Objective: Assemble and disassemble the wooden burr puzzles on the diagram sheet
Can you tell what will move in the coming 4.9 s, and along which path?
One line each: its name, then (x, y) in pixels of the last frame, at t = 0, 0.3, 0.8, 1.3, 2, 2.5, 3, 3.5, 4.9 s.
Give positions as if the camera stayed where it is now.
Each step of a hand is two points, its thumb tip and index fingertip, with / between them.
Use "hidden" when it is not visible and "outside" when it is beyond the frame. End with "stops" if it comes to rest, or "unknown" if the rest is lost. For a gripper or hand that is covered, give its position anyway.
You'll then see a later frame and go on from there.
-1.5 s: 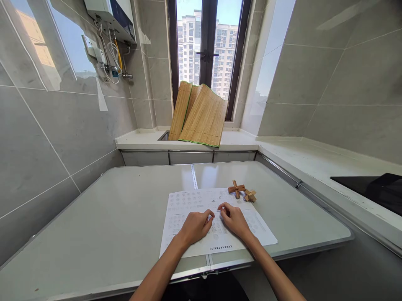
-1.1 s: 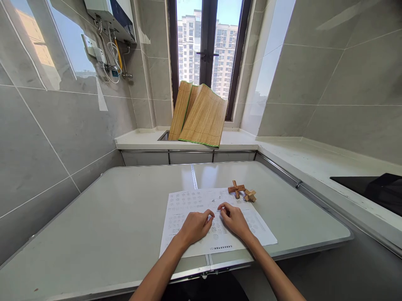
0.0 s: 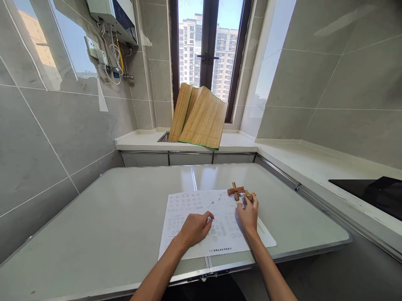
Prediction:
light wooden burr puzzle: (249, 197) (250, 198) (230, 189) (201, 201) (206, 207) (206, 207) (206, 206) (207, 208) (210, 202)
left hand: (211, 221)/(213, 221) (211, 221)/(213, 220) (205, 206)/(206, 208) (195, 195)/(204, 197) (210, 210)/(204, 198) (210, 211)/(203, 198) (211, 213)/(202, 199) (216, 219)/(205, 200) (205, 207)/(206, 208)
right hand: (241, 204)/(241, 196) (245, 204)/(245, 195) (237, 200)/(232, 192) (212, 210)/(205, 206) (208, 213)/(205, 218) (209, 214)/(206, 218) (210, 213)/(209, 208) (214, 209)/(210, 204) (214, 207)/(211, 203)

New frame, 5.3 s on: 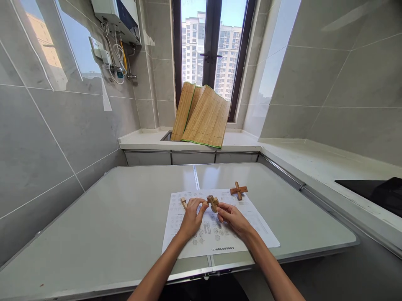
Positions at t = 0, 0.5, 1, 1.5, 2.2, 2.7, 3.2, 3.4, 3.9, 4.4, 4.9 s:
light wooden burr puzzle: (213, 202) (212, 202) (208, 203) (211, 202) (200, 210) (201, 212) (201, 210) (200, 210) (200, 211) (193, 208) (187, 207)
left hand: (207, 205)/(209, 207) (207, 205)/(209, 206) (188, 197)/(186, 200) (186, 208)/(180, 202) (201, 218)/(198, 200) (205, 222)/(200, 199) (195, 208)/(190, 197) (190, 206)/(186, 195) (205, 223)/(203, 200) (203, 214)/(195, 204) (196, 207)/(195, 197)
right hand: (217, 209)/(212, 207) (215, 210)/(211, 207) (213, 209)/(211, 208) (215, 206)/(215, 207) (212, 213)/(212, 211) (209, 218)/(206, 214) (209, 216)/(206, 213) (209, 217)/(204, 213) (210, 220)/(203, 213) (213, 221)/(204, 213) (214, 215)/(207, 212)

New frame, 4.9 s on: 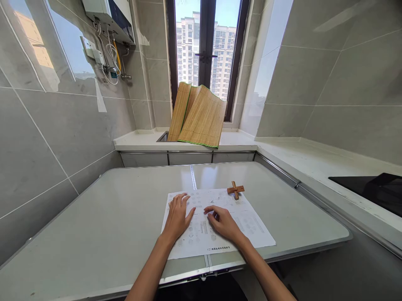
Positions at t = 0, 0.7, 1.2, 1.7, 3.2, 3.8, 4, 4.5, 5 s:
light wooden burr puzzle: (184, 208) (174, 207) stops
reddish-brown wooden cross puzzle: (236, 190) (236, 190) (235, 190) (222, 191) (200, 209) (199, 208) (199, 208) (199, 209) (203, 215)
left hand: (193, 208)/(192, 198) (198, 217)/(202, 218) (198, 217)/(202, 219) (199, 217)/(202, 218) (207, 220)/(200, 200) (203, 212)/(196, 199) (205, 217)/(197, 197) (204, 218)/(196, 195) (208, 227)/(203, 200)
right hand: (211, 216)/(204, 212) (225, 205)/(226, 194) (230, 195)/(230, 189) (227, 190)/(225, 194) (210, 207)/(208, 210) (208, 207)/(205, 206) (208, 208)/(206, 206) (209, 208)/(205, 207) (210, 212)/(200, 209)

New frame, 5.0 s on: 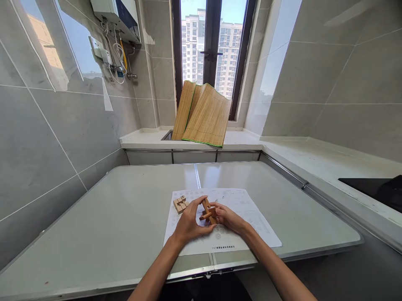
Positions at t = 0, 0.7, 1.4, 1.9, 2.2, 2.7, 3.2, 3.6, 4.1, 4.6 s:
reddish-brown wooden cross puzzle: (209, 212) (203, 205) (206, 209) (207, 209) (212, 207) (211, 207) (212, 210) (211, 210) (209, 211) (199, 211)
left hand: (213, 225)/(208, 198) (206, 212)/(196, 192) (205, 209)/(206, 205) (208, 210)/(207, 207) (204, 210)/(209, 212) (202, 208)/(207, 210) (202, 211)/(199, 217) (202, 212)/(199, 210) (210, 221)/(203, 206) (190, 202)/(188, 197)
right hand: (215, 210)/(205, 207) (210, 216)/(212, 200) (213, 210)/(210, 214) (216, 208)/(214, 212) (222, 200)/(217, 206) (226, 199)/(224, 205) (228, 194)/(230, 203) (222, 200)/(222, 205) (218, 204)/(217, 204) (208, 223)/(207, 209)

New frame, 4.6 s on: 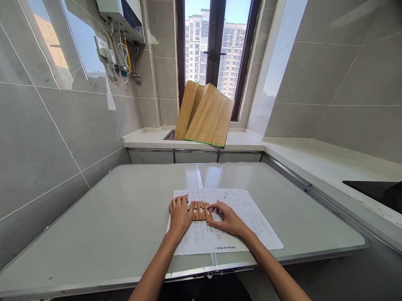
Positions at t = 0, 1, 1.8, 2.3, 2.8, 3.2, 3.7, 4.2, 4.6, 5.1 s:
light wooden burr puzzle: (179, 204) (173, 205) (174, 207) (174, 207) (174, 207) (174, 207) (179, 206) (175, 207) (172, 205) (214, 215)
reddish-brown wooden cross puzzle: (201, 211) (195, 203) (190, 199) stops
left hand: (192, 202)/(190, 196) (200, 210)/(199, 198) (201, 209)/(204, 207) (205, 215)/(208, 217) (206, 215)/(208, 217) (205, 215)/(208, 216) (190, 207)/(187, 196) (180, 213)/(177, 196) (178, 208)/(174, 194) (218, 226)/(216, 203)
right hand: (210, 223)/(209, 209) (213, 217)/(207, 211) (214, 214)/(209, 212) (217, 210)/(213, 212) (217, 211)/(213, 212) (217, 210)/(212, 212) (218, 210)/(213, 211) (218, 210)/(213, 211) (218, 209)/(213, 210) (223, 204)/(219, 204)

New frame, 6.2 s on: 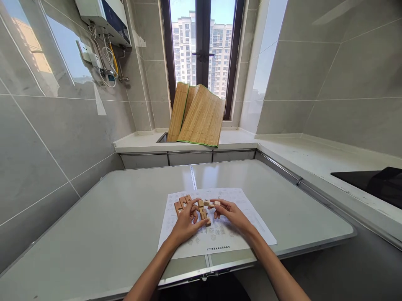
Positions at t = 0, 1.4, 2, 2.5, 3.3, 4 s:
light wooden burr puzzle: (205, 210) (202, 210) (202, 208) (204, 212) (203, 212) (226, 195)
left hand: (207, 220)/(202, 200) (208, 218)/(200, 199) (206, 216)/(198, 198) (207, 223)/(205, 204) (211, 225)/(207, 203) (191, 209)/(188, 197)
right hand: (216, 205)/(211, 202) (210, 211)/(213, 212) (211, 215)/(208, 209) (209, 216)/(208, 212) (211, 211)/(208, 212) (229, 195)/(230, 204)

